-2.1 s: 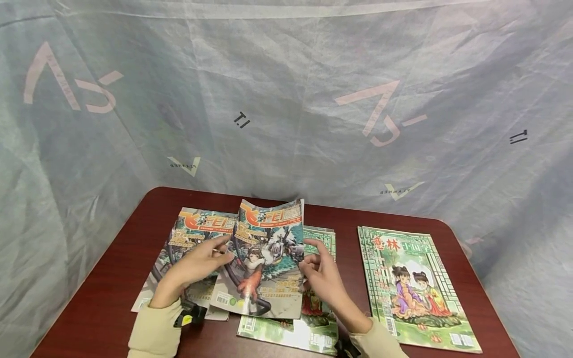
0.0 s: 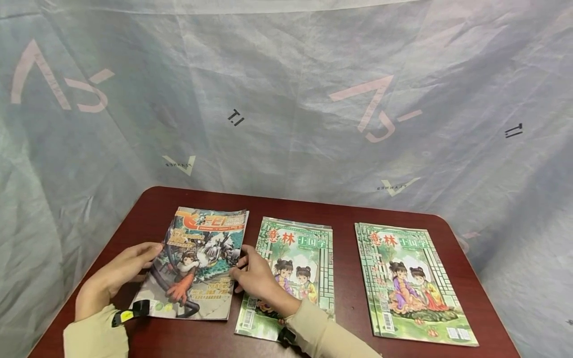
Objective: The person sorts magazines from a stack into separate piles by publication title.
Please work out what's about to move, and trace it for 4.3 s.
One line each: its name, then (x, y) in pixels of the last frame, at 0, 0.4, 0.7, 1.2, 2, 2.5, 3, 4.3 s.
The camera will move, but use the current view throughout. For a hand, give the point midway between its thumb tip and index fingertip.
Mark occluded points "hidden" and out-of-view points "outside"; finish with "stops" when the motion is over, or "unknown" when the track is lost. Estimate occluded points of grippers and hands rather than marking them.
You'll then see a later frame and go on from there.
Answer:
left hand: (160, 247) (164, 246) (164, 245) (166, 243) (208, 235) (241, 246) (255, 258) (259, 268)
right hand: (235, 259) (235, 260) (236, 261) (235, 262) (266, 256) (293, 258) (313, 258) (333, 265)

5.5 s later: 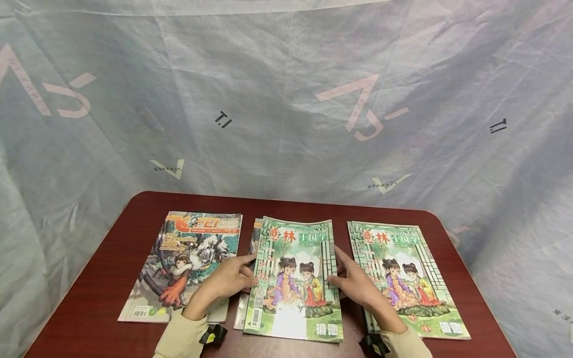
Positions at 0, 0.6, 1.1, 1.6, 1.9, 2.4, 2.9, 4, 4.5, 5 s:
green magazine with two girls on the cover: (295, 277) (298, 273) (316, 264) (342, 263) (359, 266) (384, 270) (405, 274) (412, 278) stops
left hand: (258, 268) (260, 267) (275, 260) (300, 258) (318, 260) (343, 267) (365, 283) (378, 289) (381, 292) (381, 293)
right hand: (332, 263) (335, 259) (354, 254) (381, 254) (397, 257) (422, 262) (440, 264) (447, 267) (446, 270) (444, 273)

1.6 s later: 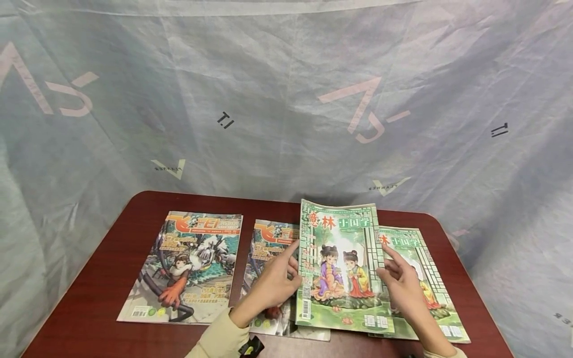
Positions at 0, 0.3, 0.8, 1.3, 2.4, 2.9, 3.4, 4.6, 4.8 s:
green magazine with two girls on the cover: (342, 265) (359, 268) (384, 272) (405, 277) (412, 281) stops
left hand: (301, 259) (318, 262) (344, 269) (366, 285) (378, 292) (381, 295) (381, 296) (328, 274) (314, 269)
right hand: (381, 257) (398, 260) (422, 265) (440, 267) (448, 270) (446, 273) (444, 276) (398, 262) (384, 262)

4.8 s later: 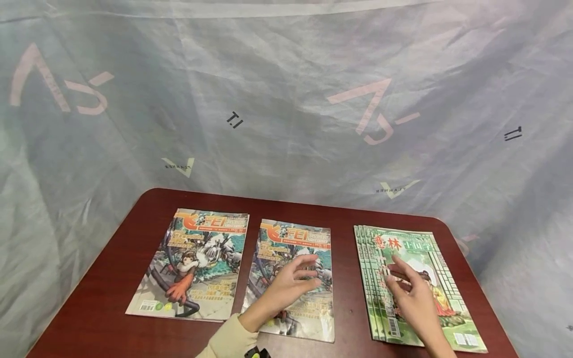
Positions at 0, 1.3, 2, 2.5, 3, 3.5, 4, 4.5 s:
left hand: (319, 270) (256, 256) (258, 259) (262, 261) (261, 261) (261, 270) stops
right hand: (390, 265) (339, 273) (335, 275) (330, 274) (331, 273) (338, 271) (340, 274) (337, 276)

